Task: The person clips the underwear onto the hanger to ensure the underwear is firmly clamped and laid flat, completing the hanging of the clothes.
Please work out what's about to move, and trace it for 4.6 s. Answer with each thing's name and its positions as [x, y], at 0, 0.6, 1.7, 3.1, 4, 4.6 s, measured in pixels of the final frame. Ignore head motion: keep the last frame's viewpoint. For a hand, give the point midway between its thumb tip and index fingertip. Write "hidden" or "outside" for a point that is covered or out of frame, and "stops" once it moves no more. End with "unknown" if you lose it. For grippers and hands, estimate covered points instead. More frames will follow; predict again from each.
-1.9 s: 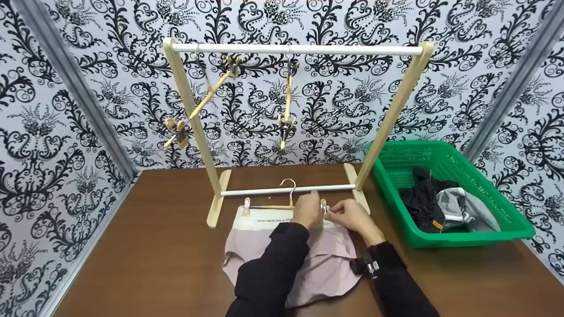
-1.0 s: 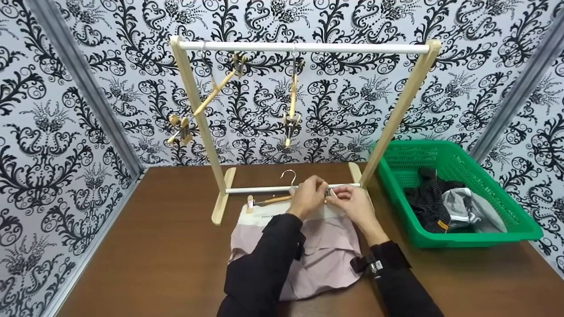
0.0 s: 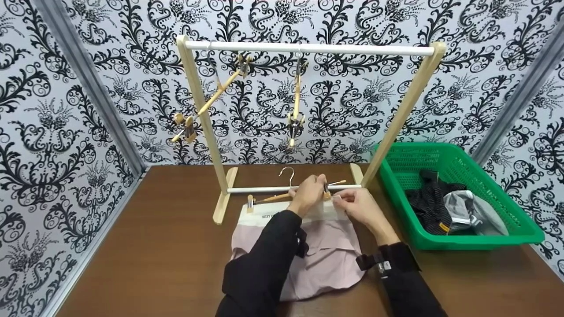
wooden clip hanger: [291, 195] [289, 193] [291, 195] [293, 205] stops
left hand: [326, 182] [324, 176] [328, 186] [316, 196] [292, 210] [293, 208]
right hand: [335, 203] [332, 201] [344, 192] [336, 204] [329, 215] [331, 209]

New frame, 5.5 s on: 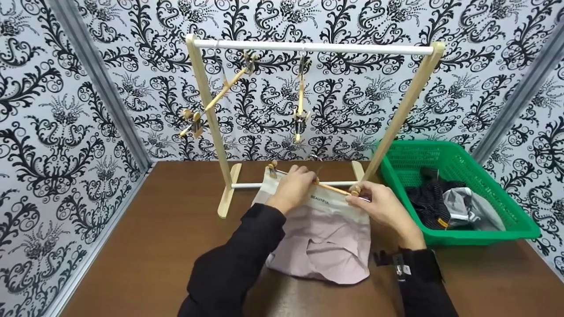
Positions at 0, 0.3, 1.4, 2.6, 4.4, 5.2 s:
pink underwear with white waistband: [316, 229] [323, 221] [374, 164] [393, 154] [397, 142] [394, 147]
wooden clip hanger: [317, 183] [326, 173] [386, 117] [411, 98] [410, 98] [404, 99]
gray boxer briefs with white trim: [471, 207] [471, 207] [471, 207] [471, 207] [471, 207] [457, 205]
left hand: [315, 186] [321, 173] [387, 122] [411, 109] [460, 195] [462, 240]
right hand: [350, 199] [352, 190] [404, 153] [423, 118] [455, 140] [460, 211]

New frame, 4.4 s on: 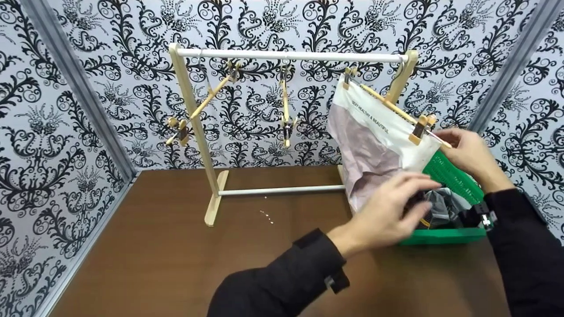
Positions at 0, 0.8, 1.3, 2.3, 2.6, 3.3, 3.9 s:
pink underwear with white waistband: [377, 145] [353, 147] stops
wooden clip hanger: [388, 103] [375, 104] stops
gray boxer briefs with white trim: [448, 206] [437, 204] [434, 203] [419, 198] [379, 231] [287, 221] [273, 222]
left hand: [437, 195] [442, 239] [440, 236] [400, 220] [373, 229] [291, 205] [282, 208]
right hand: [433, 142] [441, 211] unknown

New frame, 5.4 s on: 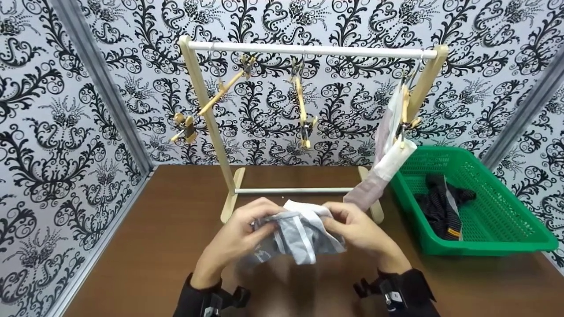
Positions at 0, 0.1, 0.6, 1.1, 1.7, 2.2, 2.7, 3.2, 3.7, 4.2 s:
gray boxer briefs with white trim: [295, 232] [295, 229] [293, 227] [296, 264] [293, 264] [292, 272] [289, 259] [286, 238] [301, 227] [297, 231]
left hand: [286, 223] [284, 222] [277, 218] [269, 227] [255, 239] [258, 240] [253, 224] [239, 200] [238, 199] [240, 203]
right hand: [318, 225] [320, 221] [323, 216] [323, 245] [309, 236] [304, 249] [310, 230] [340, 197] [362, 192] [347, 204]

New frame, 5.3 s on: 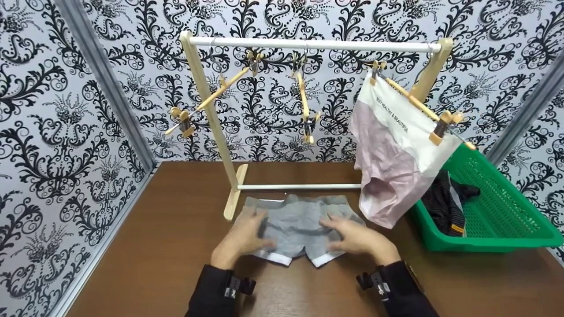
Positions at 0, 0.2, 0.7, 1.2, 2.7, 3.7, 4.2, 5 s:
gray boxer briefs with white trim: [300, 227] [298, 229] [298, 235] [299, 238] [302, 242] stops
left hand: [272, 228] [272, 240] [270, 250] [269, 240] [243, 192] [177, 126] [181, 124] [199, 133]
right hand: [326, 236] [328, 246] [326, 243] [325, 242] [306, 227] [239, 127] [223, 107] [217, 99]

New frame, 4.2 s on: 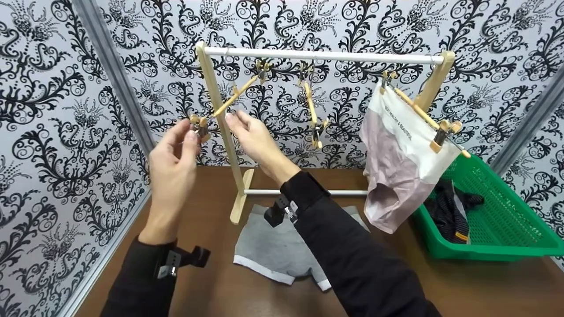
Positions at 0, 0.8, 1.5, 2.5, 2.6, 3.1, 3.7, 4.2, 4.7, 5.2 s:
wooden clip hanger: [235, 95] [232, 92] [245, 146] [300, 197] [300, 202] [306, 219] [304, 228] [303, 222] [303, 209] [300, 206]
left hand: [194, 128] [213, 138] [260, 203] [265, 189] [269, 192] [282, 214] [284, 223] [280, 214] [264, 204] [260, 201]
right hand: [234, 113] [229, 106] [246, 147] [314, 207] [318, 212] [329, 225] [329, 235] [330, 225] [348, 204] [353, 202]

